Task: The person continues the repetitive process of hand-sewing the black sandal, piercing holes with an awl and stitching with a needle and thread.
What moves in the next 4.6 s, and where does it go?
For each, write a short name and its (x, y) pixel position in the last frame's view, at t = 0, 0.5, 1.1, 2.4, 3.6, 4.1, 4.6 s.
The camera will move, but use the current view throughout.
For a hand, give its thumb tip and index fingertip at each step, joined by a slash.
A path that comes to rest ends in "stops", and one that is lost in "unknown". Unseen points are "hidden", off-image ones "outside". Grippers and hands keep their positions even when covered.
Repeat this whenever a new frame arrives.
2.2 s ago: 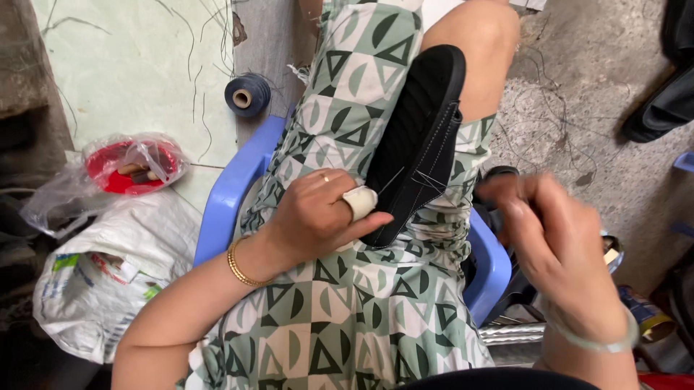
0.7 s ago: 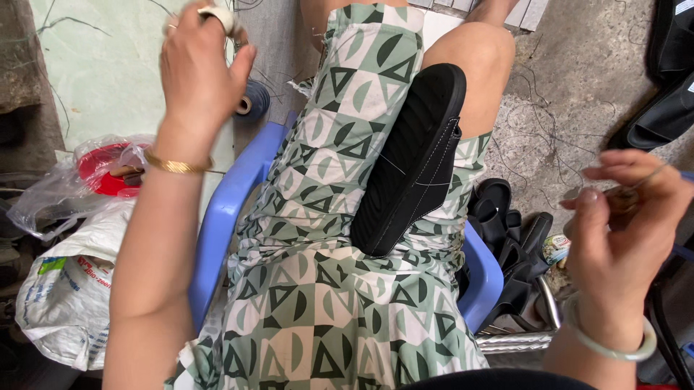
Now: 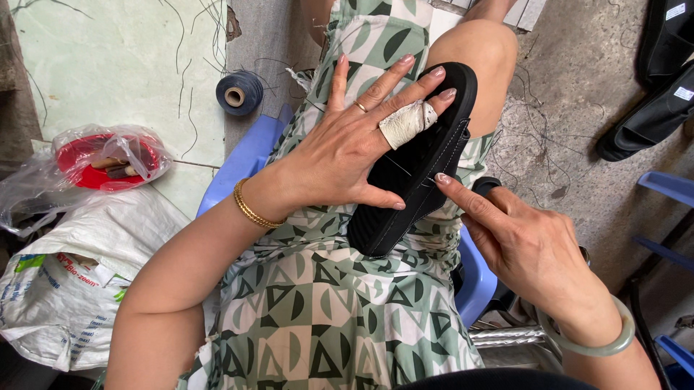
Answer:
wooden-handled awl: (436, 184) (425, 171) (445, 194) (679, 194) (437, 179) (449, 177) (457, 185)
strand of sewing thread: (399, 166) (399, 166) (400, 172) (400, 167) (399, 161) (399, 161) (404, 179)
left hand: (405, 217)/(446, 103) (401, 212)/(453, 105) (387, 185)/(401, 153) (263, 87)/(275, 84) (409, 217)/(451, 97) (412, 209)/(455, 95) (396, 200)/(385, 182)
right hand: (470, 227)/(446, 183) (434, 205)/(442, 179) (446, 203)/(451, 162) (602, 179)/(604, 156) (465, 221)/(446, 178) (457, 206)/(448, 145) (446, 205)/(469, 155)

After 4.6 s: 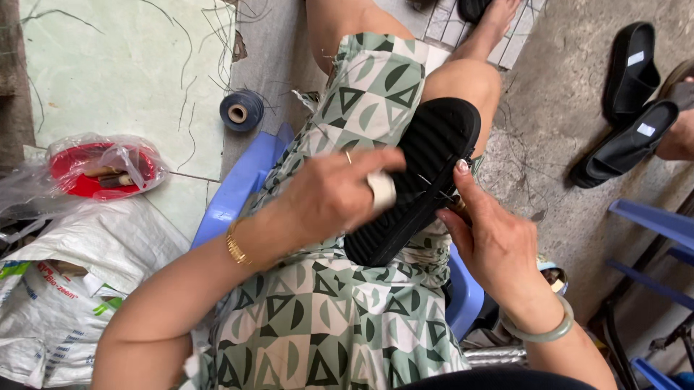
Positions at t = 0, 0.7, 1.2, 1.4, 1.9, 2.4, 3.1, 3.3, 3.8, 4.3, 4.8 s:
wooden-handled awl: (453, 200) (477, 210) (497, 219) (450, 211) (492, 211) (586, 215) (441, 185) (451, 187) (457, 194) (456, 198) (459, 209)
strand of sewing thread: (408, 193) (407, 193) (407, 193) (399, 184) (409, 172) (408, 169) (410, 166) (410, 166) (413, 174) (411, 175) (441, 190)
left hand: (400, 211)/(392, 194) (424, 221)/(396, 188) (395, 216)/(363, 212) (379, 189)/(361, 191) (319, 60)/(332, 80) (292, 34)/(285, 51) (414, 221)/(456, 107) (419, 219)/(459, 107) (404, 175)/(387, 165) (403, 195)/(412, 149) (422, 238)/(379, 230)
right hand: (443, 219)/(464, 174) (520, 245)/(509, 188) (468, 210)/(467, 210) (451, 207)/(458, 204) (472, 212)/(476, 195) (590, 198)/(590, 199) (471, 230)/(452, 186) (474, 220)/(456, 162) (447, 211)/(467, 172) (453, 211)/(457, 167) (504, 254)/(491, 254)

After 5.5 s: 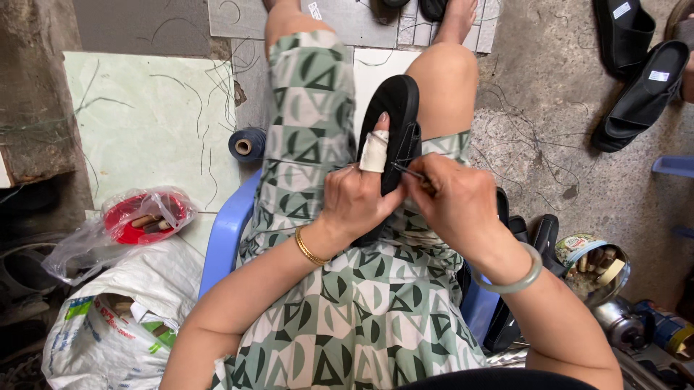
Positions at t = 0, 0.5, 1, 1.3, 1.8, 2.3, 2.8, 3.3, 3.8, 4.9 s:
black slide sandal with stitching: (395, 155) (380, 165) (380, 165) (380, 165) (381, 162) (380, 159) (383, 157) (380, 147) (378, 155) (361, 156)
wooden-handled awl: (424, 182) (459, 173) (500, 162) (527, 154) (390, 169) (403, 171) (413, 178) (406, 176) (458, 188) (403, 190)
strand of sewing thread: (371, 172) (357, 184) (345, 139) (346, 154) (347, 156) (347, 156) (339, 155) (339, 172) (379, 170) (350, 159)
left hand: (408, 185)/(380, 127) (346, 232)/(331, 229) (305, 8)/(290, 17) (226, 46)/(232, 65) (378, 201)/(380, 100) (379, 200)/(382, 96) (332, 166)/(305, 179) (337, 216)/(342, 187) (374, 190)/(352, 155) (331, 166)/(321, 169)
right hand: (408, 187)/(412, 180) (577, 177)/(580, 155) (459, 182)/(475, 201) (507, 154)/(519, 142) (421, 202)/(399, 168) (410, 197)/(404, 139) (413, 194)/(413, 147) (404, 188)/(403, 145) (460, 202)/(438, 154) (389, 187)/(394, 185)

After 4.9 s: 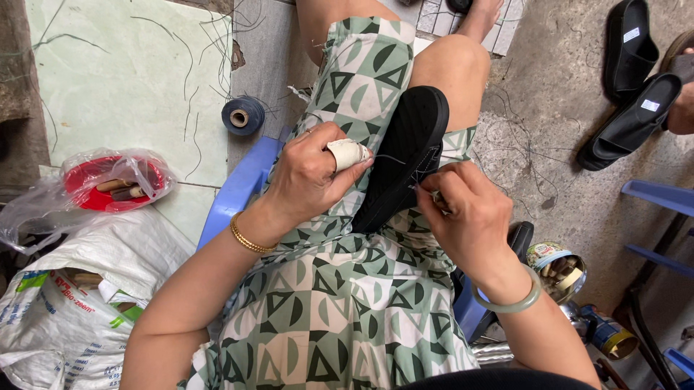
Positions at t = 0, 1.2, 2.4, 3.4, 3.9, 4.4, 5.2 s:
black slide sandal with stitching: (403, 158) (407, 161) (417, 148) (406, 160) stops
wooden-handled awl: (439, 199) (432, 169) (449, 180) (447, 187) (446, 191) (498, 209) (454, 180)
strand of sewing thread: (388, 158) (394, 156) (407, 172) (395, 159) (397, 153) stops
left hand: (368, 164)/(355, 165) (404, 201)/(410, 129) (392, 209)/(385, 195) (365, 160)/(344, 154) (352, 134)/(342, 137) (353, 123)/(356, 125) (323, 78)/(294, 36)
right hand: (423, 193)/(431, 194) (459, 214)/(443, 173) (441, 196)/(458, 156) (486, 200)/(479, 207) (421, 192)/(438, 176) (461, 213)/(473, 217) (519, 204)/(522, 183)

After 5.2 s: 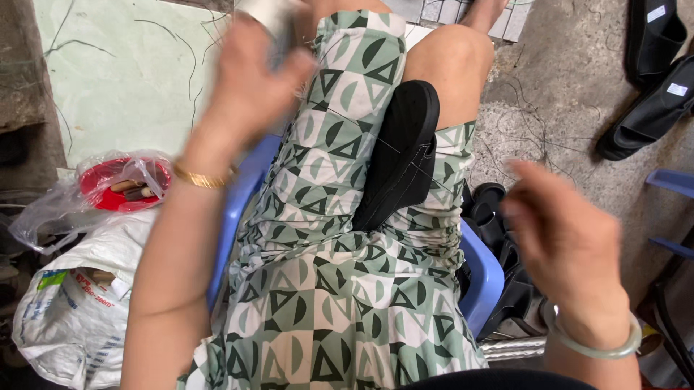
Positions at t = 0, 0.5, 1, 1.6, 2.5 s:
black slide sandal with stitching: (399, 155) (401, 152) (402, 157) (407, 142) (409, 158)
wooden-handled awl: (448, 176) (426, 160) (439, 164) (451, 176) (514, 184)
strand of sewing thread: (388, 146) (388, 143) (388, 143) (397, 176) (392, 173)
left hand: (312, 73)/(281, 30) (406, 199)/(423, 80) (419, 197)/(435, 80) (385, 232)/(385, 219) (390, 201)/(345, 200)
right hand: (518, 201)/(521, 178) (454, 204)/(437, 162) (449, 188)/(440, 130) (446, 185)/(453, 147) (480, 189)/(494, 197)

